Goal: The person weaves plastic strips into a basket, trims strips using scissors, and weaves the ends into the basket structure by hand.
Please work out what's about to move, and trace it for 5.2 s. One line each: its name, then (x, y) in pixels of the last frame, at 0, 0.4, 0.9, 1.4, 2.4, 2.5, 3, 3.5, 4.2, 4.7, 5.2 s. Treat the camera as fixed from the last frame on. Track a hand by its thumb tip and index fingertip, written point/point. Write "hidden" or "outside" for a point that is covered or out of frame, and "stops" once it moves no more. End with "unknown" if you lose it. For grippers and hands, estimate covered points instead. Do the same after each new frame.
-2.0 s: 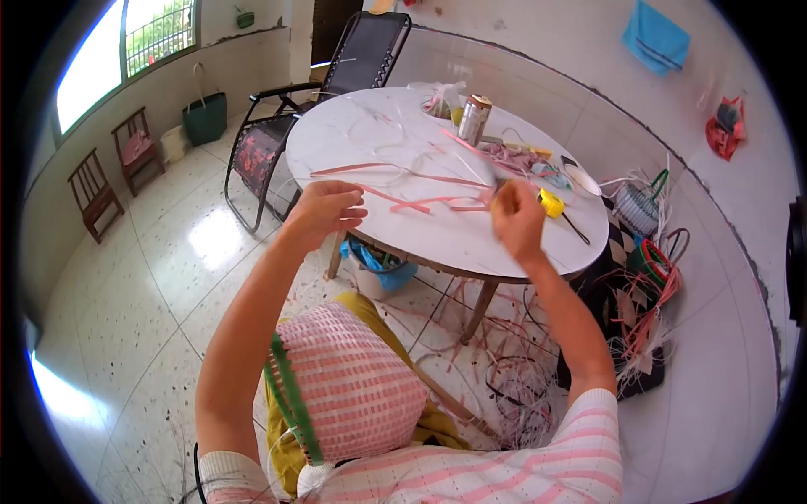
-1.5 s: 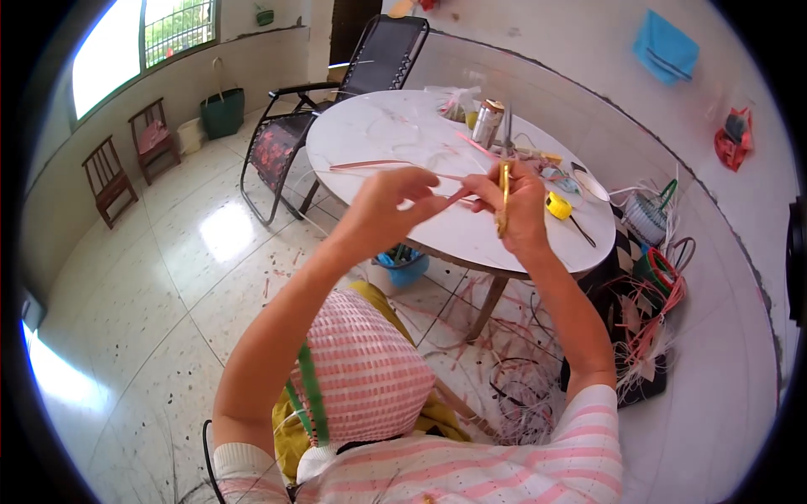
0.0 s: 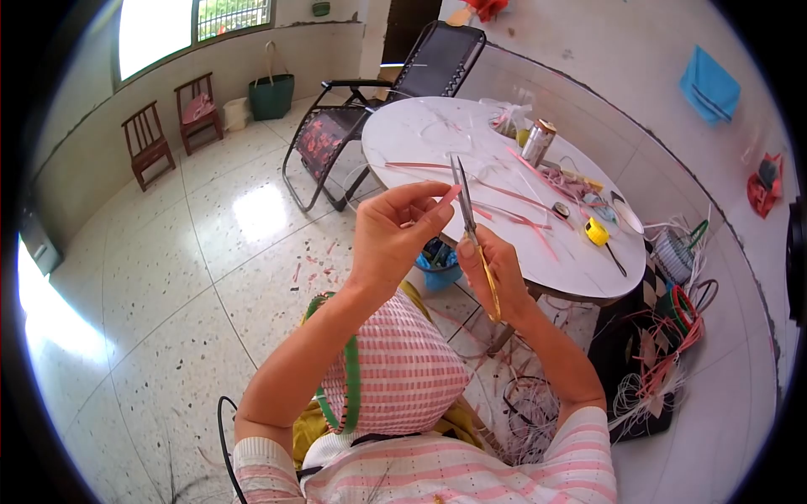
gold-handled scissors: (472, 232) (472, 233) (454, 248) (460, 242) (445, 255) (445, 257) (448, 253) (449, 254) (530, 236) (534, 242) (534, 242)
pink plastic strip: (444, 202) (443, 204) (391, 224) (377, 195) (349, 198) (351, 197) (339, 203) (342, 209) (378, 225) (431, 272) (461, 353)
left hand: (451, 210)/(449, 190) (450, 209)/(449, 193) (364, 151)/(388, 142) (402, 213)/(410, 214) (390, 202)/(400, 207) (390, 203)/(399, 207) (387, 207)/(396, 202) (400, 221)/(408, 210) (394, 252)/(399, 252) (423, 312)/(426, 315) (374, 373)/(341, 331)
right hand: (456, 244)/(465, 261) (454, 242)/(467, 263) (424, 283)/(432, 281) (430, 256)/(441, 265) (426, 270)/(447, 280) (425, 272)/(450, 281) (447, 256)/(447, 288) (439, 263)/(448, 293) (524, 249)/(542, 253) (454, 234)/(422, 237) (472, 354)/(464, 357)

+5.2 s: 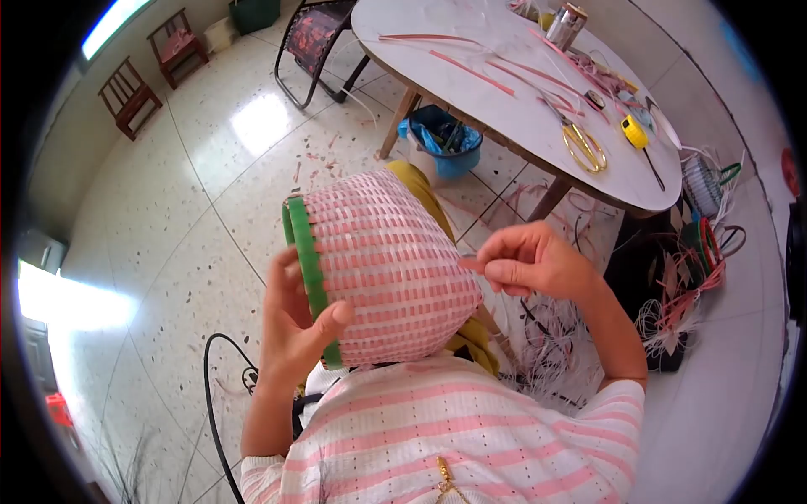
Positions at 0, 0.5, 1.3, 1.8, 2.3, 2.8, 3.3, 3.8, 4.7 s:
pink plastic strip: (473, 265) (449, 308) (446, 323) (441, 327) (441, 329) (449, 324) (442, 324) (445, 314) (459, 273)
pink and white woven basket with green rim: (381, 270) (345, 281) (347, 282) (347, 283) (351, 283) (352, 281) (347, 278) (346, 276) (317, 294)
left hand: (347, 302)/(309, 242) (287, 316)/(292, 293) (289, 329)/(290, 294) (295, 326)/(294, 305) (306, 332)/(307, 300) (308, 326)/(312, 297) (301, 322)/(302, 292) (296, 311)/(299, 287) (258, 257)/(274, 243)
right hand: (488, 269)/(477, 271) (462, 308)/(455, 316) (450, 319)/(457, 334) (447, 327)/(457, 336) (443, 329)/(458, 340) (455, 331)/(476, 343) (447, 330)/(465, 345) (452, 319)/(473, 333) (501, 317)/(470, 316)

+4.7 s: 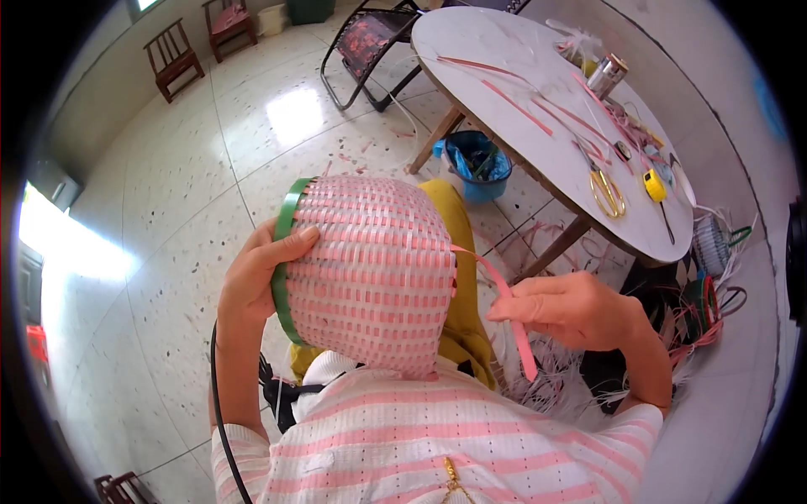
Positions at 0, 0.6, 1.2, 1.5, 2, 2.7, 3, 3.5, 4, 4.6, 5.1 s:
pink plastic strip: (497, 277) (486, 275) (492, 269) (490, 271) (494, 276) (483, 285) (490, 284) (485, 288) (491, 295) (486, 321) (489, 325)
pink and white woven basket with green rim: (366, 273) (385, 272) (391, 269) stops
left hand: (311, 229)/(324, 222) (340, 246)/(349, 236) (349, 251)/(355, 240) (344, 256)/(353, 243) (354, 269)/(358, 252) (352, 281)/(356, 260) (343, 281)/(347, 260) (352, 287)/(354, 263) (349, 297)/(352, 272) (352, 304)/(356, 272) (353, 307)/(357, 278)
right hand: (526, 322)/(502, 316) (492, 303)/(512, 313) (487, 295)/(502, 311) (485, 295)/(489, 308) (484, 301)/(494, 303) (482, 306)/(488, 302) (495, 321)/(498, 317) (479, 313)/(482, 306) (504, 285)/(496, 286) (482, 304)/(487, 309) (486, 304)/(487, 311)

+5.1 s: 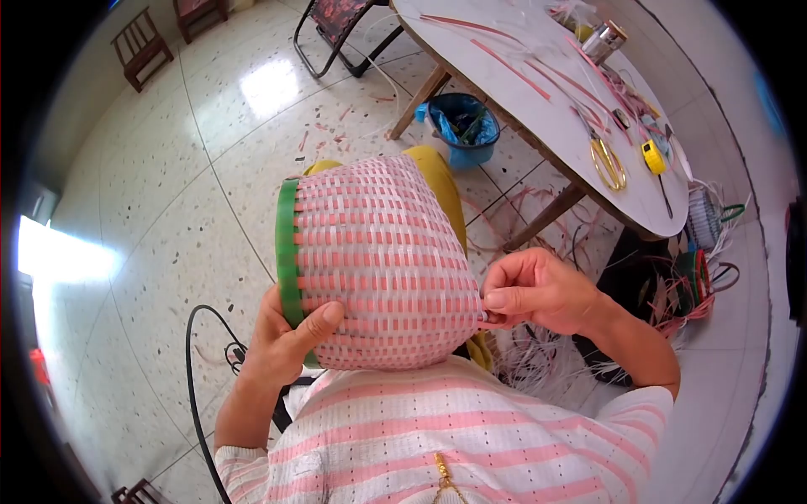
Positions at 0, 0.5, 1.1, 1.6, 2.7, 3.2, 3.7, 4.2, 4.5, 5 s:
pink plastic strip: (492, 320) (495, 298) (488, 296) (486, 301) (483, 302) (481, 291) (480, 304) (487, 323) (467, 321) (452, 347)
pink and white woven basket with green rim: (377, 265) (376, 263) (377, 263) (371, 261) (375, 261) (371, 260) (375, 264) (370, 262) (357, 246) (351, 254)
left hand: (336, 308)/(338, 272) (332, 282)/(334, 250) (333, 285)/(334, 252) (323, 289)/(326, 257) (330, 294)/(333, 259) (320, 279)/(326, 252) (332, 289)/(338, 263) (329, 298)/(338, 262) (313, 265)/(325, 231) (318, 280)/(326, 242)
right hand: (489, 297)/(489, 303) (497, 314)/(491, 281) (479, 317)/(482, 289) (487, 316)/(485, 290) (484, 315)/(487, 302) (481, 302)/(487, 286) (488, 299)/(483, 295) (491, 318)/(493, 317) (478, 315)/(477, 317) (456, 338)/(461, 340)

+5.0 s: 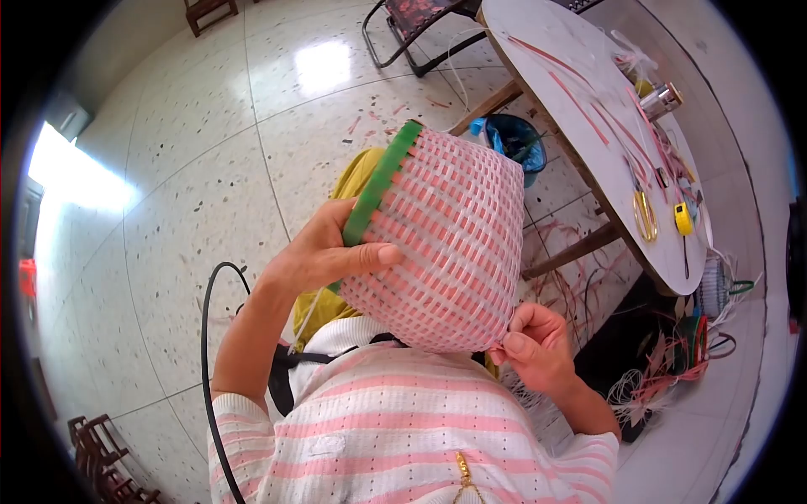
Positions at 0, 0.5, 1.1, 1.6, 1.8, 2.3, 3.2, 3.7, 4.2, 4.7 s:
pink plastic strip: (501, 346) (483, 345) (480, 341) (487, 338) (486, 340) (488, 343) (494, 335) (506, 333) stops
pink and white woven basket with green rim: (431, 239) (416, 242) (431, 241) (445, 237) (447, 238) (451, 238) (458, 232) (450, 235) (446, 237) (444, 240)
left hand: (398, 256)/(403, 222) (398, 276)/(356, 174) (410, 287)/(393, 200) (420, 288)/(419, 208) (423, 288)/(424, 206) (424, 291)/(413, 206) (429, 284)/(434, 210) (422, 253)/(388, 186) (444, 319)/(456, 293) (443, 328)/(446, 299)
right hand: (507, 339)/(509, 342) (494, 336)/(497, 338) (492, 336)/(491, 338) (496, 325)/(494, 333) (495, 327)/(496, 334) (497, 341)/(500, 342) (501, 325)/(501, 332) (508, 346)/(515, 326) (499, 350)/(508, 325) (498, 349)/(507, 332)

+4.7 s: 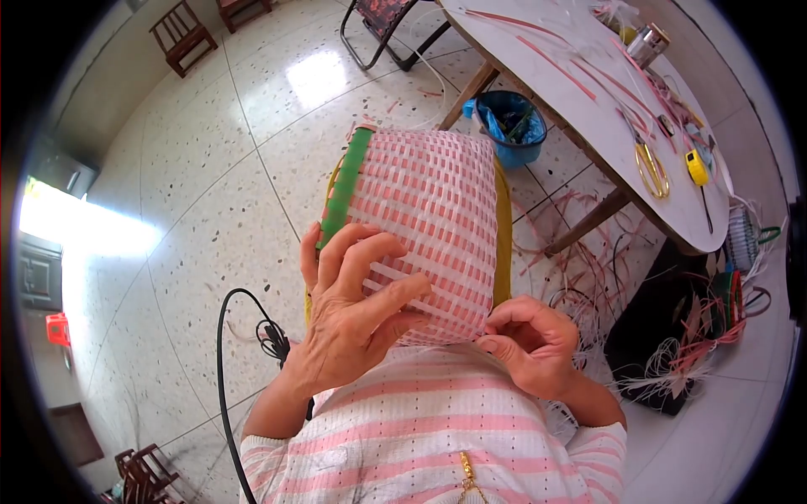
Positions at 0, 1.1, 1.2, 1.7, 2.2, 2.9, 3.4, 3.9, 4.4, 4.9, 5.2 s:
pink plastic strip: (487, 329) (502, 312) (501, 311) (516, 298) (508, 295) (501, 298) (506, 295) (512, 285) (518, 294) (513, 296) (517, 307)
left hand: (421, 326)/(416, 297) (388, 259)/(350, 187) (391, 259)/(353, 188) (374, 239)/(341, 186) (371, 253)/(338, 197) (373, 254)/(336, 195) (370, 256)/(335, 201) (375, 257)/(342, 202) (391, 270)/(351, 210) (395, 276)/(356, 213) (388, 281)/(350, 225)
right hand: (484, 342)/(490, 323) (492, 325)/(508, 308) (492, 326)/(507, 308) (524, 306)/(526, 293) (513, 307)/(518, 295) (503, 309)/(507, 296) (497, 312)/(510, 284) (501, 305)/(516, 284) (513, 313)/(521, 294) (517, 310)/(518, 296) (529, 309)/(522, 312)

